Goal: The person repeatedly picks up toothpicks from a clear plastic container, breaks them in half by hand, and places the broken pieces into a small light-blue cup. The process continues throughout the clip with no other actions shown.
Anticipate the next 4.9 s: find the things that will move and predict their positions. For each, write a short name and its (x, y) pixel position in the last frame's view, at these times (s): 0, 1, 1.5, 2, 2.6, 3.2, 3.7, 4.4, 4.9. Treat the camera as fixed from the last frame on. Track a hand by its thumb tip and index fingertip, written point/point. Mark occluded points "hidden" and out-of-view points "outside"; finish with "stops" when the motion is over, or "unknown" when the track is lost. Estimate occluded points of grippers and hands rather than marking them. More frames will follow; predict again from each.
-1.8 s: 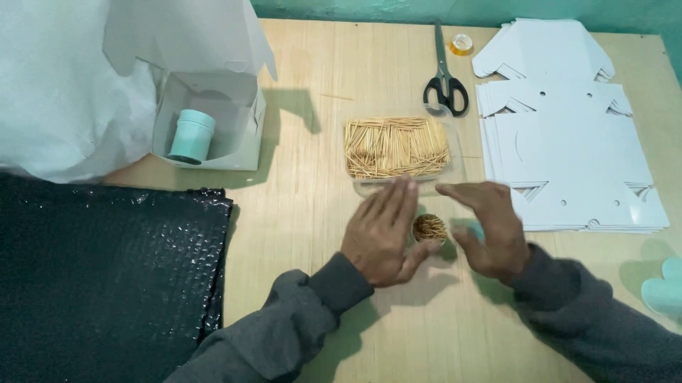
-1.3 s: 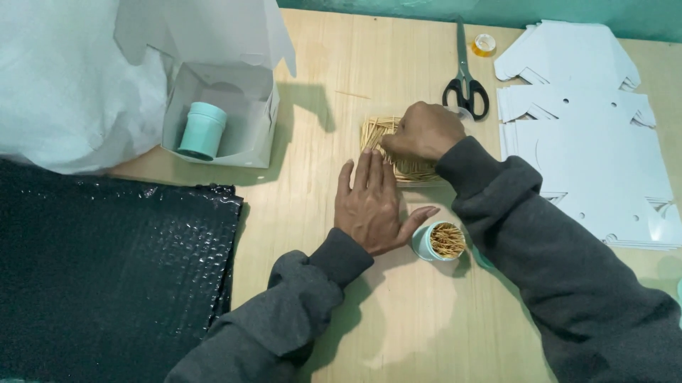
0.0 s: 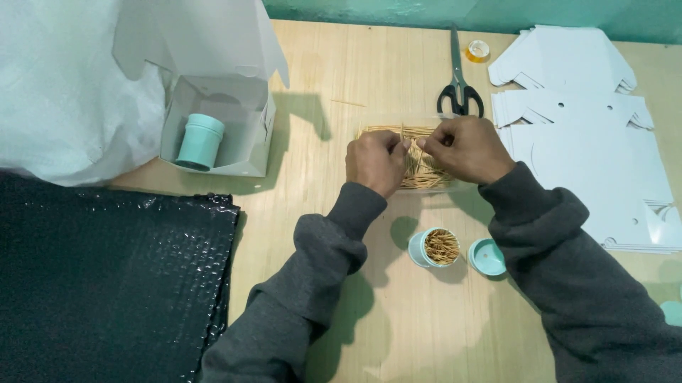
small bunch of toothpicks: (408, 141) (419, 152) (428, 172) (442, 232) hidden hidden hidden hidden hidden
left hand: (399, 146)/(401, 142) (423, 151)/(426, 151) (431, 167)/(431, 171) (455, 266)/(445, 210) (443, 272)/(448, 223) (435, 204)/(390, 154) (433, 154)/(404, 158) (416, 131)/(419, 136) (425, 128)/(428, 129)
right hand: (426, 141)/(429, 148) (416, 135)/(413, 117) (427, 154)/(424, 143) (449, 249)/(441, 231) (452, 284)/(453, 232) (401, 136)/(412, 144) (418, 124)/(424, 132) (436, 111)/(437, 114) (423, 145)/(428, 135)

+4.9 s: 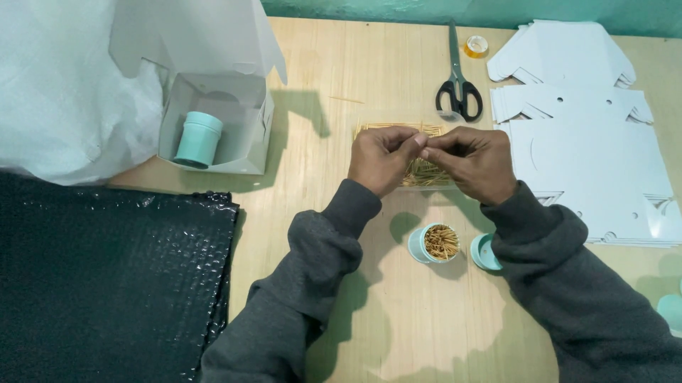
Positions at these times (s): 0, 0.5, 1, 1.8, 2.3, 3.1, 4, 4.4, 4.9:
small bunch of toothpicks: (422, 146) (428, 135) (432, 147) (429, 162) (440, 207) hidden hidden hidden hidden
small bunch of toothpicks: hidden hidden hidden hidden hidden hidden (408, 144) (420, 139) (424, 146)
left hand: (423, 133)/(426, 135) (427, 148)/(434, 151) (432, 156)/(432, 149) (432, 161)/(431, 165) (443, 207)/(446, 201) (415, 193)/(414, 164) (408, 179)/(400, 167) (427, 146)/(418, 132) (424, 154)/(420, 149)
right hand: (421, 151)/(426, 141) (433, 124)/(440, 74) (429, 128)/(437, 94) (425, 144)/(423, 131) (443, 194)/(442, 186) (442, 170)/(441, 165) (408, 135)/(420, 149) (422, 133)/(422, 135) (418, 136)/(421, 127)

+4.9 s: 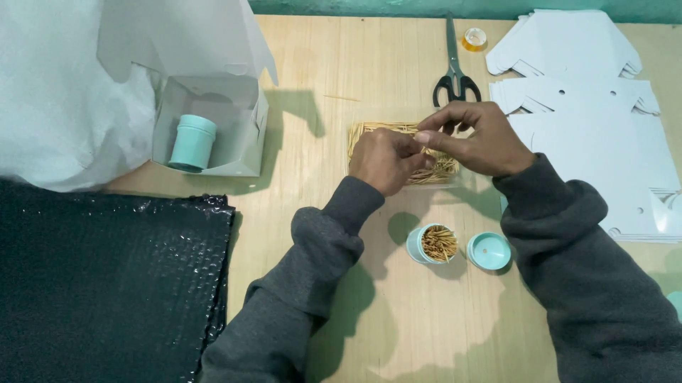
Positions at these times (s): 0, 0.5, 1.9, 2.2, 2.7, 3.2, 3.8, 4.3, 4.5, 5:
small bunch of toothpicks: (423, 149) (421, 143) (402, 129) (399, 124) (414, 137) (413, 137) (427, 166) (432, 231) hidden hidden
left hand: (424, 157)/(419, 152) (423, 152)/(420, 148) (399, 131)/(400, 129) (399, 131)/(397, 125) (415, 143)/(417, 140) (419, 149)/(416, 142) (434, 166)/(433, 167) (441, 256)/(432, 217) (439, 257)/(429, 215) (438, 250)/(436, 227)
right hand: (416, 139)/(419, 129) (423, 134)/(426, 132) (419, 139)/(420, 134) (419, 141)/(422, 137) (425, 131)/(424, 129) (411, 171)/(398, 103) (428, 147)/(424, 138) (443, 233)/(433, 225) (443, 274)/(427, 232) (434, 255)/(429, 240)

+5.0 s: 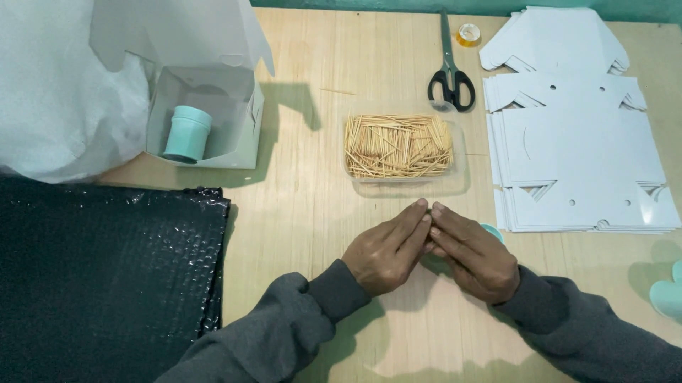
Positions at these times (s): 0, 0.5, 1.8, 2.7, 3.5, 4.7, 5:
small bunch of toothpicks: hidden hidden (418, 134) (417, 134) (429, 224) hidden hidden
left hand: (434, 242)/(432, 219) (436, 268)/(429, 225) (427, 145)/(410, 118) (425, 152)/(415, 141) (450, 258)/(431, 208) (413, 197)/(396, 175) (412, 194)/(398, 175)
right hand: (431, 247)/(426, 232) (423, 276)/(426, 230) (413, 128)/(416, 108) (420, 128)/(420, 98) (439, 230)/(435, 219) (410, 137)/(416, 143) (410, 136)/(414, 140)

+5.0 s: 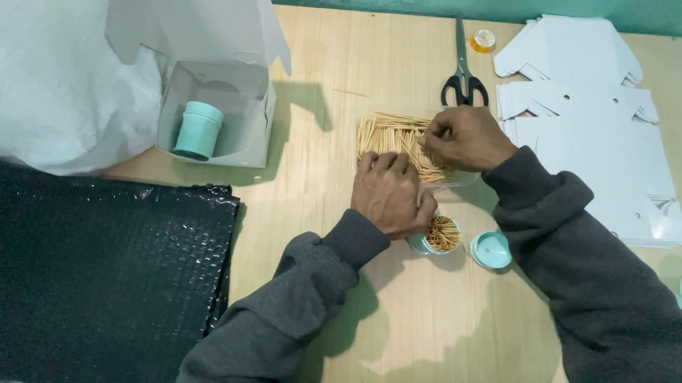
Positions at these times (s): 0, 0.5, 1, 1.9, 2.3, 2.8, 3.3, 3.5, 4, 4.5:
small bunch of toothpicks: (422, 141) (437, 112) (438, 146) hidden hidden hidden hidden hidden hidden hidden
small bunch of toothpicks: hidden hidden hidden hidden hidden (428, 136) (437, 138) (436, 143) (441, 153) (439, 220)
left hand: (426, 195)/(411, 175) (443, 139)/(432, 121) (440, 146)/(438, 141) (468, 289)/(444, 208) (410, 173)/(404, 147) (423, 150)/(413, 116) (437, 154)/(423, 128) (440, 155)/(424, 129) (448, 168)/(436, 138) (447, 249)/(439, 207)
right hand: (424, 137)/(428, 141) (434, 115)/(440, 99) (433, 121)/(433, 110) (464, 210)/(462, 208) (415, 143)/(426, 153) (429, 132)/(426, 135) (433, 132)/(432, 109) (431, 131)/(432, 115) (434, 141)/(437, 128) (447, 216)/(446, 213)

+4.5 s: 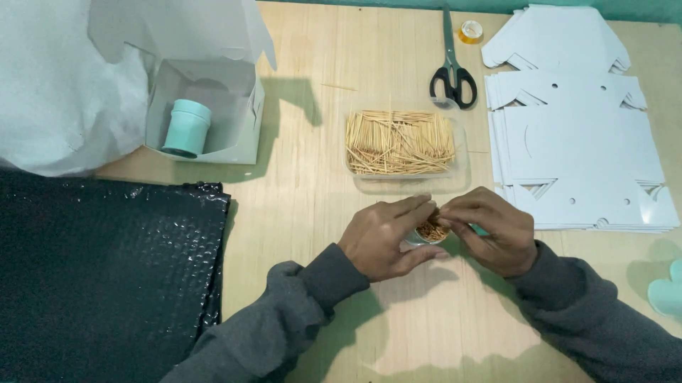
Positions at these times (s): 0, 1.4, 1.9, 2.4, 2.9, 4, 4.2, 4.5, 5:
small bunch of toothpicks: hidden (426, 126) (428, 127) (427, 134) (430, 131) (436, 179) (437, 214) (428, 228) hidden
left hand: (443, 248)/(435, 207) (432, 144)/(429, 141) (428, 150)/(431, 150) (431, 151)/(431, 155) (428, 150)/(424, 144) (442, 185)/(438, 184) (445, 220)/(442, 208) (442, 251)/(435, 215) (392, 156)/(391, 148)
right hand: (443, 216)/(441, 213) (423, 120)/(429, 123) (424, 141)/(426, 139) (427, 135)/(430, 133) (434, 133)/(437, 137) (434, 168)/(432, 156) (440, 203)/(439, 193) (436, 228)/(430, 226) (392, 138)/(415, 146)

